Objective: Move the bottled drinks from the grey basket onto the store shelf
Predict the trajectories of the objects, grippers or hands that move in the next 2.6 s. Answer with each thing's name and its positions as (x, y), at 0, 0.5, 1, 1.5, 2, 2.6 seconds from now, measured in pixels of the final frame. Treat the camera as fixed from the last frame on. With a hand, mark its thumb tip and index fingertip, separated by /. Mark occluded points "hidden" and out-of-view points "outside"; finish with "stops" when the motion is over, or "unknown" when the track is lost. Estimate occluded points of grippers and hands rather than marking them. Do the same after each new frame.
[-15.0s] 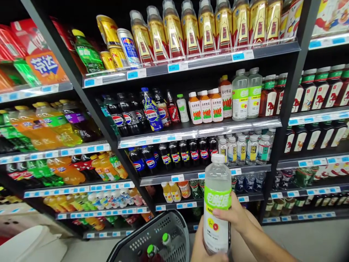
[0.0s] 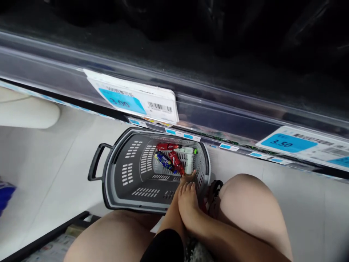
white coconut water bottle with green cap: (189, 164) (188, 183) (186, 225) outside hidden outside
right hand: (184, 193)/(180, 183) (172, 208)/(168, 191) (183, 198)/(176, 179) outside/(184, 261) outside outside

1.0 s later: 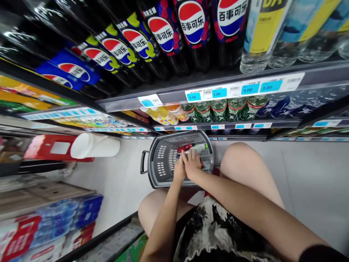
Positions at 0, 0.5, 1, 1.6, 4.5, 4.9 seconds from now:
white coconut water bottle with green cap: (186, 166) (173, 188) (178, 193) (175, 179) (182, 178) (182, 174)
right hand: (188, 161)/(183, 152) (182, 170)/(176, 161) (185, 199)/(184, 179) (186, 189)/(184, 173) (188, 164)/(174, 186) (185, 164)/(174, 183)

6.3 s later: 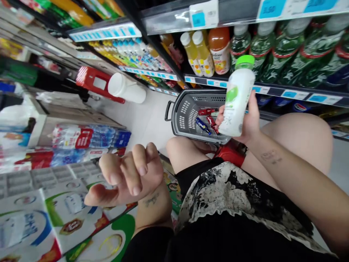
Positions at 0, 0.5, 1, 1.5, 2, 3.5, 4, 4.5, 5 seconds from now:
white coconut water bottle with green cap: (237, 98) (211, 109) (207, 115) (206, 116) (209, 116) (203, 121) (199, 127) (199, 137) (197, 143)
left hand: (48, 245)/(114, 188) (57, 203)/(86, 193) (63, 212)/(100, 187) (77, 200)/(113, 180) (63, 211)/(113, 180) (173, 123)/(175, 123) (187, 125)/(193, 118) (201, 137)/(199, 126) (198, 141)/(196, 133)
right hand: (255, 88)/(222, 112) (225, 102)/(202, 126) (216, 107)/(200, 124) (215, 110)/(200, 125) (218, 109)/(202, 126) (212, 115)/(198, 123) unknown

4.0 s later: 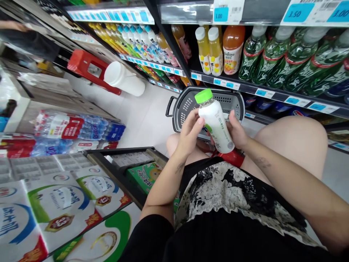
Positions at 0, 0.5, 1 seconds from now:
white coconut water bottle with green cap: (215, 122) (210, 133) (208, 139)
left hand: (206, 118)/(208, 113) (215, 133)/(210, 122) (211, 137)/(206, 129)

